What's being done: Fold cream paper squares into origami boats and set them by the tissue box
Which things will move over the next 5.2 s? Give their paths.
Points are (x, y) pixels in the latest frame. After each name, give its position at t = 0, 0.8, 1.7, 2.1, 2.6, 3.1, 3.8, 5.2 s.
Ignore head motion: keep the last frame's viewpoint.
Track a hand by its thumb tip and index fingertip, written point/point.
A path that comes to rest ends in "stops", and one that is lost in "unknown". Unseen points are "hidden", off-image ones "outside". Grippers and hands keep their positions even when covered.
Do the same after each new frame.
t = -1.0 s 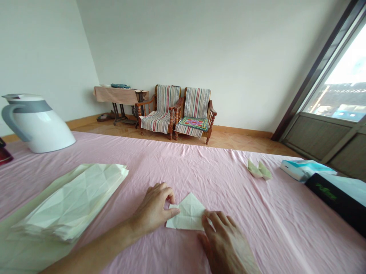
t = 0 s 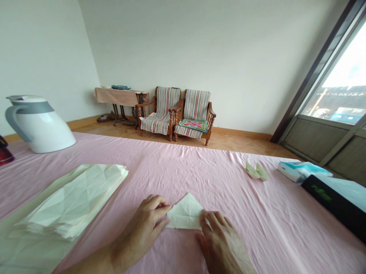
left hand: (167, 219)/(178, 211) (168, 222)/(179, 220) (176, 228)/(181, 224) (174, 223)/(173, 230) (169, 214)/(175, 218) (168, 215)/(177, 207) (165, 211)/(177, 207) (172, 203)/(175, 209)
right hand: (204, 231)/(198, 218) (203, 230)/(197, 218) (199, 232)/(197, 216) (203, 228)/(196, 220) (210, 217)/(205, 224) (207, 222)/(205, 229) (210, 218)/(202, 209) (201, 217)/(193, 215)

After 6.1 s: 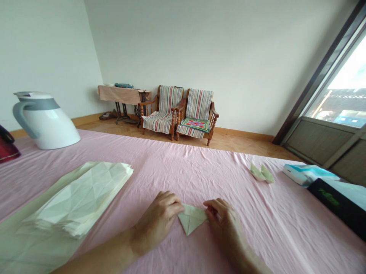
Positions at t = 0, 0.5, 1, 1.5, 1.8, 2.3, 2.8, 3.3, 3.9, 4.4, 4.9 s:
left hand: (179, 212)/(188, 216) (182, 219)/(197, 213) (181, 221)/(196, 217) (184, 220)/(197, 216) (183, 220)/(198, 216) (173, 220)/(187, 211) (172, 207)/(182, 210) (174, 203)/(178, 205) (178, 216)/(182, 222) (176, 216)/(183, 217) (175, 205)/(179, 203)
right hand: (211, 212)/(202, 209) (216, 217)/(206, 215) (210, 215)/(208, 220) (212, 212)/(208, 221) (214, 226)/(203, 216) (214, 235)/(200, 220) (214, 236)/(200, 219) (215, 235)/(201, 218) (215, 233)/(199, 219) (208, 230)/(201, 215) (210, 219)/(203, 208)

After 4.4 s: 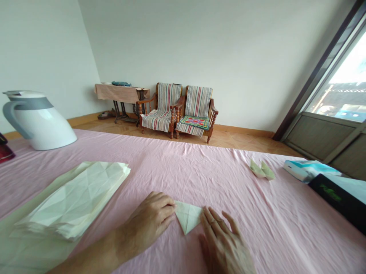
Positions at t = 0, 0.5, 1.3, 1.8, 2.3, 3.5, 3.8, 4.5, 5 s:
folded cream paper: (188, 216) (188, 216) (190, 214) (192, 210) (194, 202) (203, 214) (202, 213) (200, 218) (199, 218)
left hand: (174, 215)/(181, 216) (174, 205)/(177, 202) (176, 200)/(179, 205) (193, 211)/(191, 191) (200, 213)/(200, 194) (197, 218)/(206, 196) (196, 216)/(200, 187) (186, 214)/(197, 193) (187, 212)/(200, 212)
right hand: (207, 230)/(199, 214) (210, 218)/(202, 207) (207, 216)/(205, 221) (201, 220)/(197, 218) (202, 218)/(195, 215) (210, 214)/(210, 220) (211, 214)/(210, 223) (213, 213)/(213, 224) (207, 221)/(198, 213)

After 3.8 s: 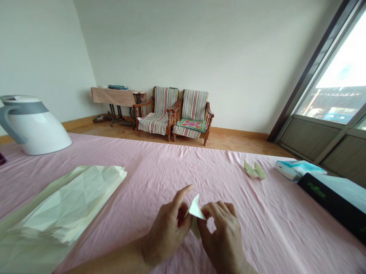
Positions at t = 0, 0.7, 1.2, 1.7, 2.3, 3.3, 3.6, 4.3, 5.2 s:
left hand: (190, 216)/(194, 188) (181, 215)/(192, 194) (182, 213)/(194, 212) (189, 225)/(191, 229) (188, 236)/(192, 240) (175, 241)/(195, 236) (172, 240)/(194, 233) (174, 238)/(201, 217) (187, 220)/(191, 221)
right hand: (205, 214)/(203, 221) (206, 212)/(207, 223) (202, 221)/(193, 214) (201, 229)/(193, 229) (209, 233)/(195, 235) (213, 231)/(205, 233) (207, 220)/(197, 212) (207, 229)/(199, 219) (201, 233)/(194, 219)

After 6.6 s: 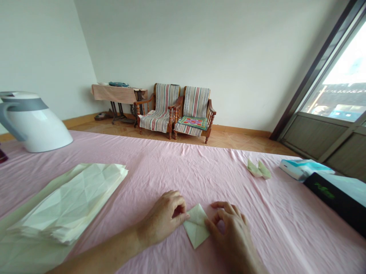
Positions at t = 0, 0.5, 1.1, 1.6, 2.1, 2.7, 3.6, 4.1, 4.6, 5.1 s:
left hand: (187, 216)/(184, 218) (188, 215)/(183, 217) (190, 215)/(196, 220) (194, 222)/(197, 222) (185, 229)/(193, 226) (180, 225)/(186, 228) (180, 218)/(183, 230) (181, 217)/(183, 231) (184, 209)/(181, 215) (189, 221)/(183, 221)
right hand: (208, 218)/(212, 228) (211, 218)/(211, 226) (213, 221)/(211, 227) (212, 229)/(199, 220) (209, 234)/(204, 235) (206, 230)/(197, 221) (196, 239)/(208, 212) (191, 249)/(198, 221) (204, 237)/(205, 225) (208, 239)/(204, 226)

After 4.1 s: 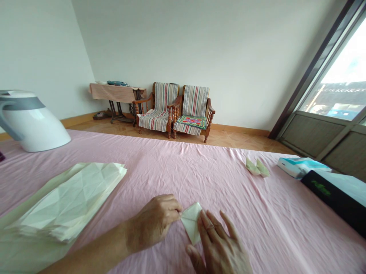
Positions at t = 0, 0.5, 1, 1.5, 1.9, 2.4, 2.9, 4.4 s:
folded cream paper: (192, 222) (195, 222) (195, 224) (188, 197) (194, 212) (194, 217) stops
left hand: (180, 215)/(182, 228) (182, 207)/(179, 213) (187, 219)/(181, 219) (177, 201)/(178, 208) (192, 230)/(195, 239) (184, 211)/(187, 216) (186, 212)/(187, 221) (182, 217)/(179, 220)
right hand: (189, 246)/(197, 218) (202, 234)/(203, 222) (207, 236)/(202, 224) (213, 226)/(205, 214) (206, 231)/(196, 232) (212, 221)/(204, 221) (205, 226)/(198, 218) (204, 218)/(207, 226)

